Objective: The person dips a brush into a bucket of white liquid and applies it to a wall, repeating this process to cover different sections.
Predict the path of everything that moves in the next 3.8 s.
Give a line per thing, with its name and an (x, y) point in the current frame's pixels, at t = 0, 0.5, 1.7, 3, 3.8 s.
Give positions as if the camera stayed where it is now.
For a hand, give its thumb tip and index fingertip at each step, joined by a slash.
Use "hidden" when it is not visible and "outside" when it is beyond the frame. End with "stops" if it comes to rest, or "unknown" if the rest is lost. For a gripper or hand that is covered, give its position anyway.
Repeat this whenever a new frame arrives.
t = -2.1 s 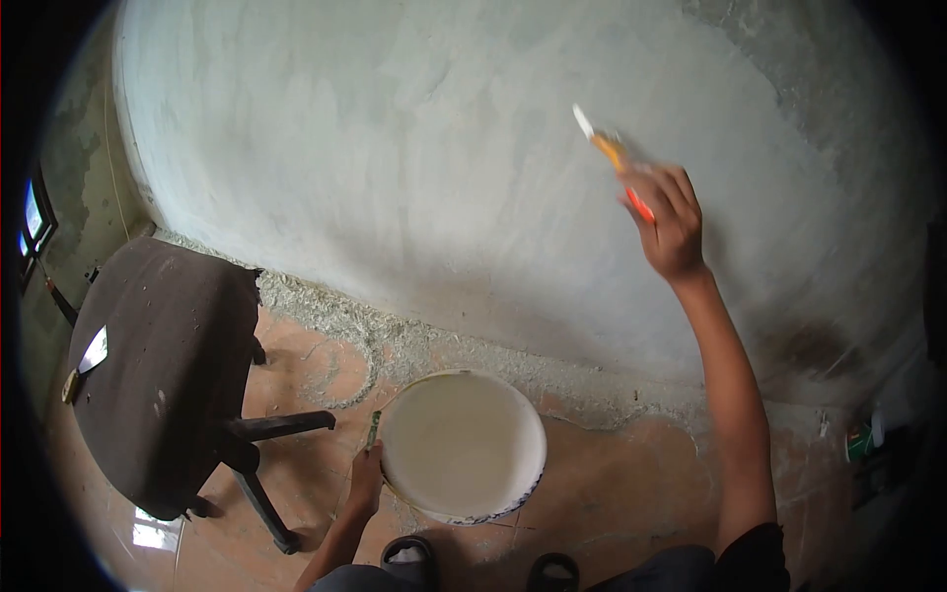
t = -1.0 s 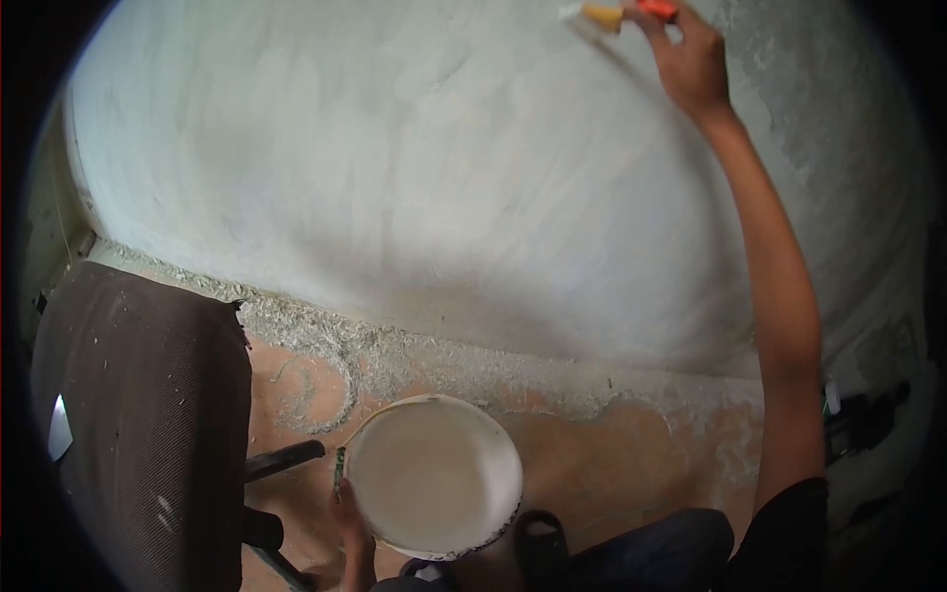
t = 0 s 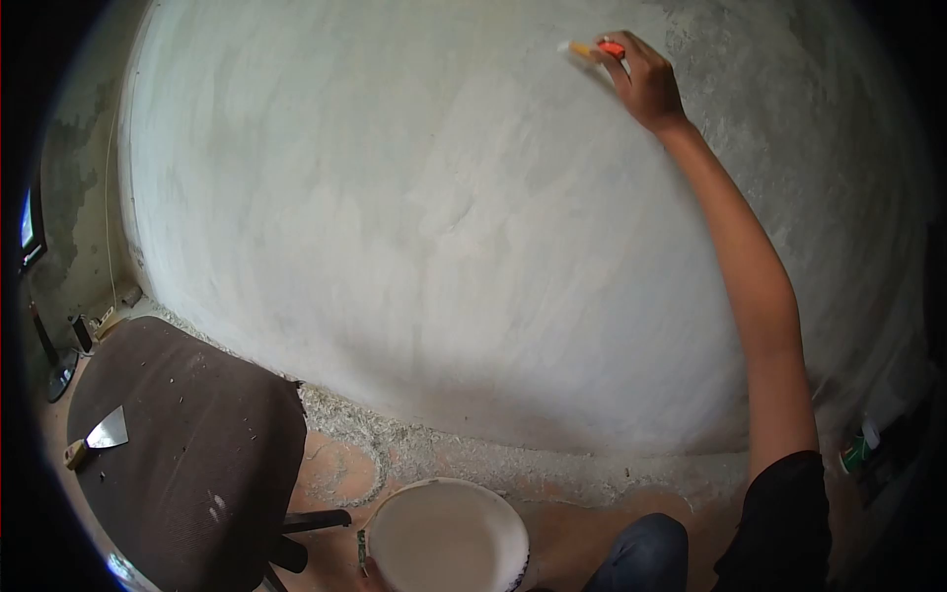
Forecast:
paintbrush with yellow and orange handle: (586, 52) (510, 208) (583, 94) (640, 218) (463, 529)
left hand: (378, 526)/(380, 525) (378, 505)/(374, 504) (370, 458)/(355, 450) (453, 369)/(428, 359) (347, 477)/(332, 474)
right hand: (594, 54)/(603, 48) (516, 221)/(523, 213) (590, 70)/(595, 74) (638, 237)/(644, 232) (461, 523)/(461, 521)

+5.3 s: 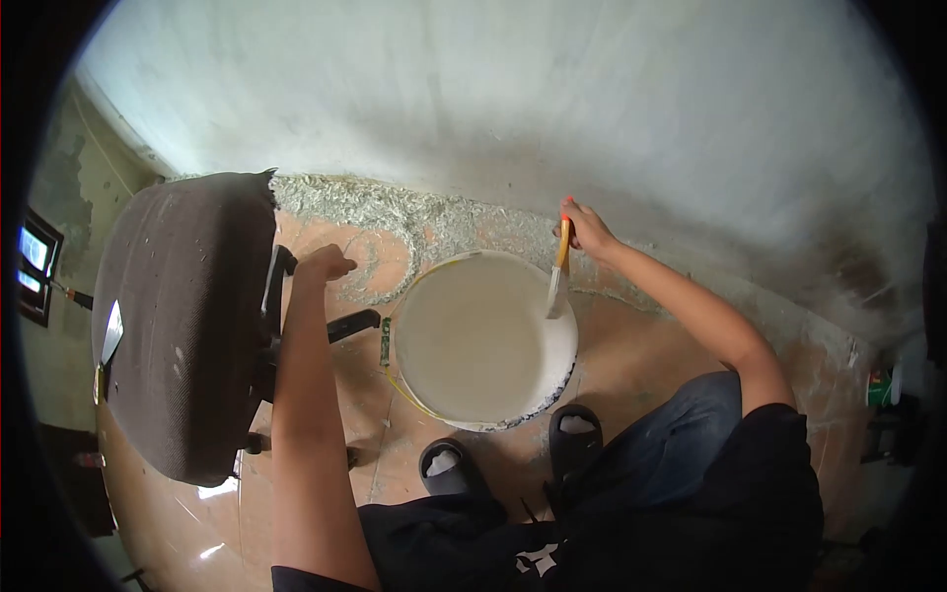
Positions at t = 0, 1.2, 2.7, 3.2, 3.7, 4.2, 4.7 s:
paintbrush with yellow and orange handle: (561, 259) (557, 260) (555, 263) (553, 266) (553, 268) (547, 270) (586, 181)
left hand: (351, 264)/(336, 271) (365, 262)/(350, 269) (363, 263)/(347, 271) (361, 264)/(346, 273) (362, 264)/(346, 271) (369, 269)/(351, 273) (377, 263)/(360, 269)
right hand: (564, 199)/(565, 220) (564, 200)/(566, 222) (565, 206)/(559, 226) (568, 213)/(559, 232) (567, 219)/(561, 236) (555, 214)/(550, 237) (616, 119)/(597, 149)

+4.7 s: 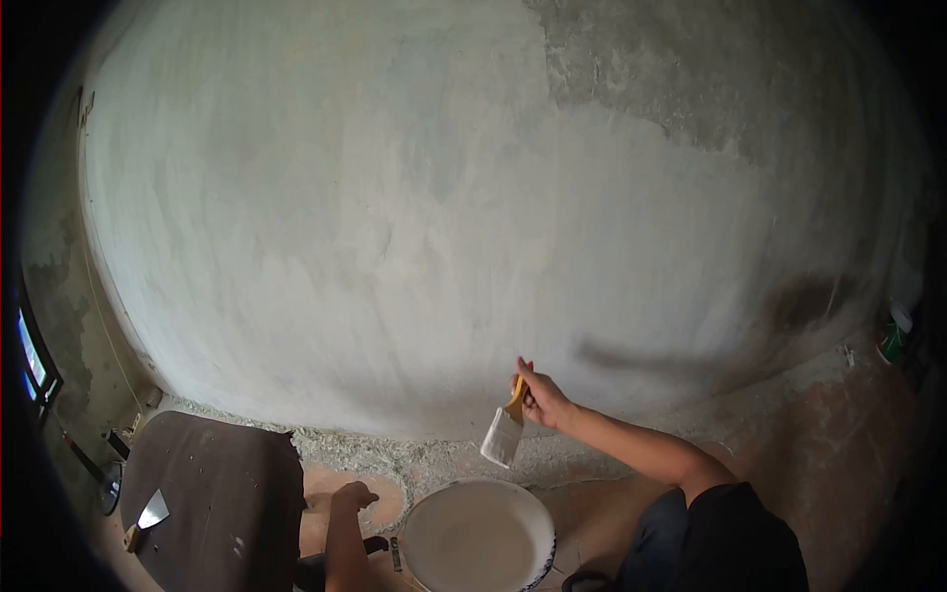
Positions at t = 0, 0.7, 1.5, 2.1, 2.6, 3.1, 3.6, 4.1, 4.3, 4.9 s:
paintbrush with yellow and orange handle: (512, 411) (595, 74) (524, 128) (538, 158) outside (543, 162) (479, 5) (476, 215) (460, 177) (418, 154)
left hand: (377, 499)/(363, 504) (390, 498)/(376, 502) (395, 499)/(380, 504) (391, 498)/(378, 502) (395, 497)/(382, 503) (389, 500)/(376, 503) (394, 497)/(381, 501) (393, 496)/(380, 502) (389, 497)/(376, 503) (394, 493)/(385, 492)
right hand: (520, 360)/(514, 386) (637, 81)/(621, 78) (526, 165)/(530, 153) (546, 157)/(551, 153) outside (545, 156)/(550, 151) (476, 16)/(483, 13) (476, 223)/(487, 216) (456, 179)/(467, 174) (424, 192)/(431, 181)

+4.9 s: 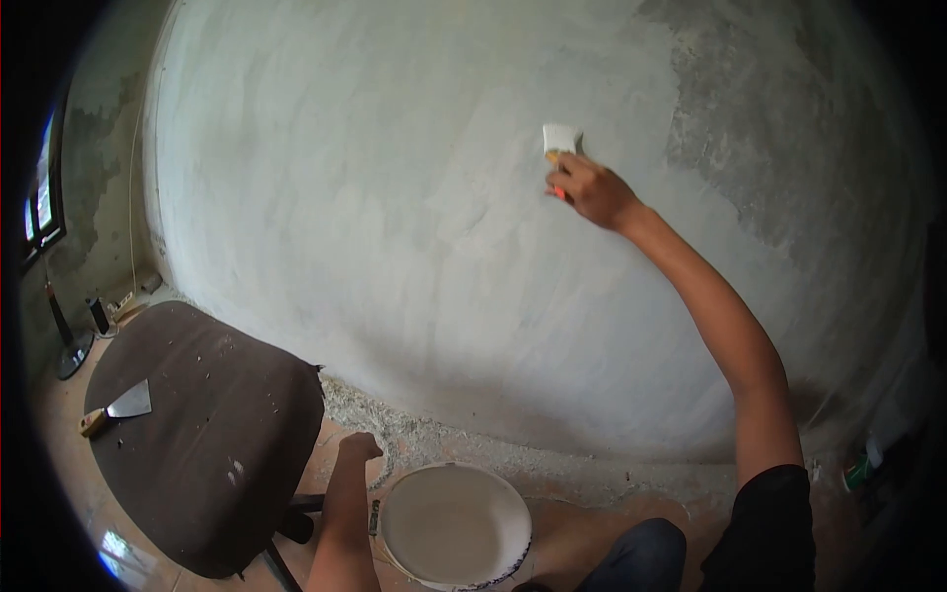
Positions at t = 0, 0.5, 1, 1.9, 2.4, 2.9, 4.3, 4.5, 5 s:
paintbrush with yellow and orange handle: (559, 157) (539, 141) (551, 50) (598, 45) (566, 235) (558, 124) (512, 335) (498, 231) (475, 248)
right hand: (551, 191)/(561, 184) (534, 113)/(541, 121) (539, 68)/(547, 63) (598, 32)/(604, 36) (563, 269)/(569, 260) (549, 106)/(560, 111) (512, 355)/(519, 343) (490, 228)/(501, 226) (467, 283)/(475, 277)

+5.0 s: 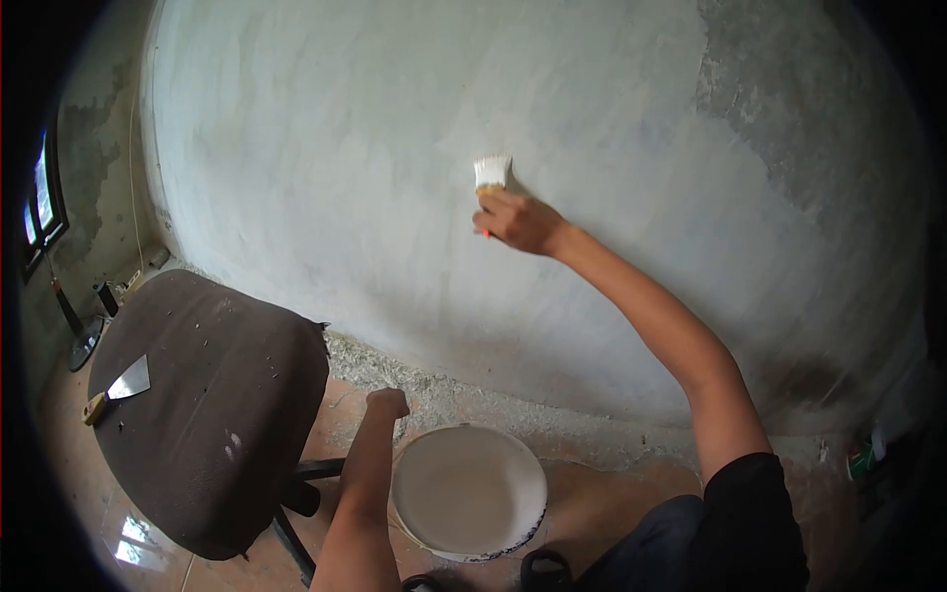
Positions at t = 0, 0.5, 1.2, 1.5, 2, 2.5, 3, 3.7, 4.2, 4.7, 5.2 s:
paintbrush with yellow and orange handle: (490, 191) (504, 130) (500, 177) (496, 125) (496, 226) (507, 80) (499, 383) (500, 400) (499, 398) (488, 387) (485, 399)
brown backless office chair: (209, 410) (209, 410) (209, 410) (209, 410) (209, 410) (209, 410) (209, 410) (173, 424) (158, 430) (129, 453) (96, 499)
left hand: (399, 411)/(396, 407) (384, 411)/(383, 411) (390, 419)/(390, 417) (397, 419)/(391, 415) (392, 417)/(391, 415) (394, 415)/(393, 412) (369, 417)/(368, 415) unknown
right hand: (481, 229)/(491, 223) (512, 136)/(517, 129) (517, 191)/(513, 184) (506, 138)/(510, 129) (486, 222)/(498, 217) (501, 98)/(511, 90) (496, 400)/(505, 392) (498, 408)/(505, 399) (493, 405)/(498, 396) (485, 394)/(493, 386) (483, 389)/(489, 388)

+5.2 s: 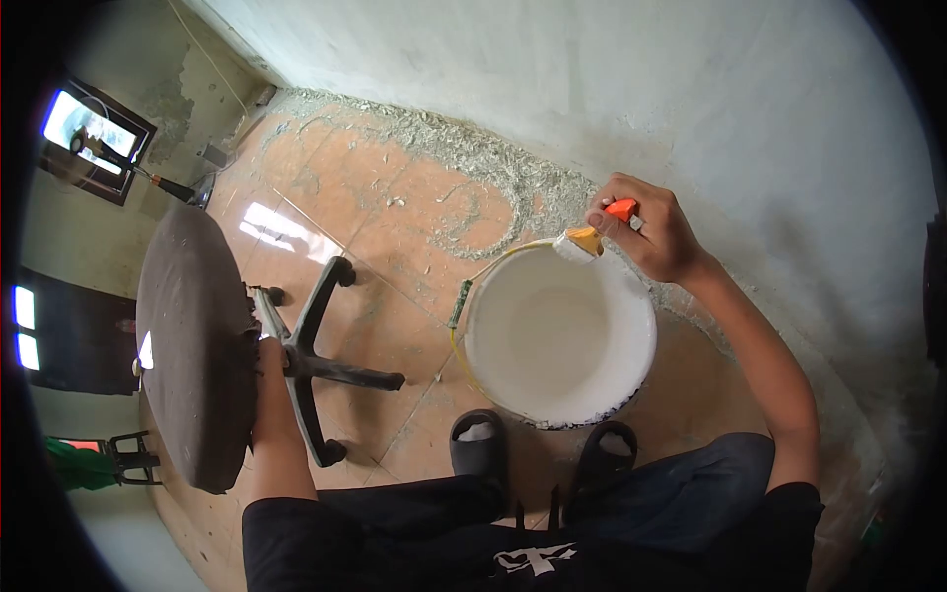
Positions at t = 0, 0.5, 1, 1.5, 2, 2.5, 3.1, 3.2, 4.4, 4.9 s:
paintbrush with yellow and orange handle: (590, 234) (594, 255) (598, 258) (656, 225) (635, 229) (531, 279) (517, 258) (520, 277) (593, 278) (599, 281)
white paint bucket: (558, 333) (558, 333) (558, 333) (558, 333) (553, 333) (493, 276) (496, 277) (509, 291) (515, 304) (517, 303)
brown backless office chair: (195, 348) (184, 388) (180, 417) (159, 381) stops
left hand: (284, 373)/(272, 363) (277, 382)/(265, 374) (276, 368)/(264, 362) (393, 272)/(380, 295) (513, 244)/(496, 266) (462, 184)/(459, 204) (508, 183)/(502, 197) (525, 192)/(521, 209) (529, 205)/(513, 220) (531, 204)/(519, 217)
right hand: (589, 218)/(601, 218) (591, 214)/(600, 227) (598, 215)/(604, 238) (685, 155)/(667, 181) (638, 150)/(633, 185) (516, 262)/(533, 270) (520, 257)/(536, 260) (522, 272)/(537, 275) (641, 279)/(628, 266) (638, 287)/(635, 278)

